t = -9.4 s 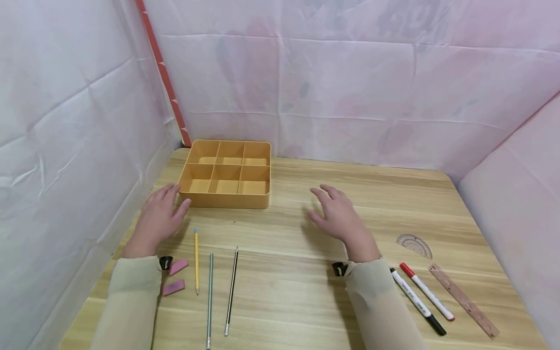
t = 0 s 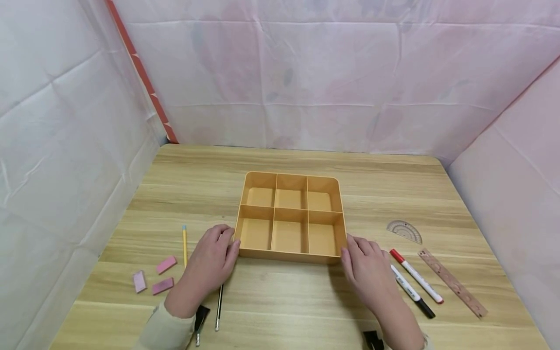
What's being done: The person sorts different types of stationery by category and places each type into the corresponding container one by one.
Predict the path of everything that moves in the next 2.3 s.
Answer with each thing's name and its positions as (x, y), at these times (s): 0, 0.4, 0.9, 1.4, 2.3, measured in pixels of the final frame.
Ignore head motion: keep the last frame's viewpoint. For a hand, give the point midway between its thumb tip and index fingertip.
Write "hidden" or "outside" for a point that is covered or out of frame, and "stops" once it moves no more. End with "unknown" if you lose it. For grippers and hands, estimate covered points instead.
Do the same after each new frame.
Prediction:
right hand: (355, 244) (354, 245) (355, 245) (355, 244) (397, 263)

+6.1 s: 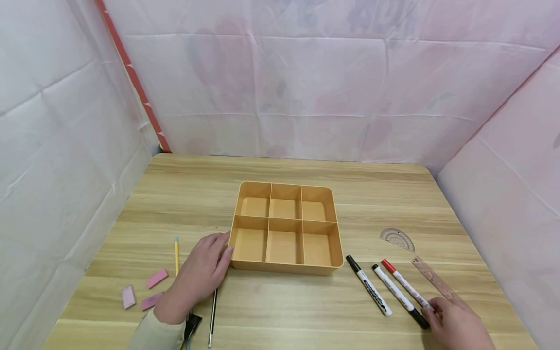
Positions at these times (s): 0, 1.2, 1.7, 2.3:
white marker with red cap: (408, 286) (410, 275) (401, 265) (389, 252)
right hand: (439, 314) (447, 295) (441, 286) (428, 271)

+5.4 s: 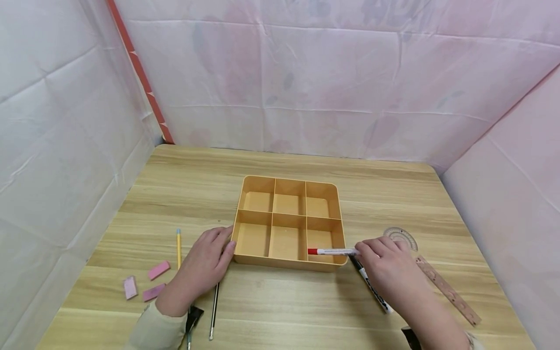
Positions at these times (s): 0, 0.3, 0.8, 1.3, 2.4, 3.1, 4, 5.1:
slim white marker with black cap and black end: (387, 275) (387, 275) (387, 275) (387, 275) (387, 275) (387, 275) (401, 284) (403, 286)
right hand: (368, 255) (363, 256) (358, 257) (359, 258) (393, 272) (408, 289) (422, 309) (430, 314)

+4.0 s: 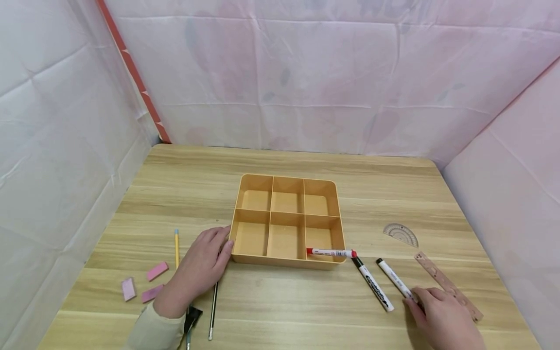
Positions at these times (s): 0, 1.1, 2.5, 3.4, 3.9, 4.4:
slim white marker with black cap and black end: (400, 284) (403, 286) (391, 262) (360, 242) (344, 239) (333, 240)
right hand: (422, 306) (431, 312) (426, 283) (398, 253) (383, 249) (373, 247)

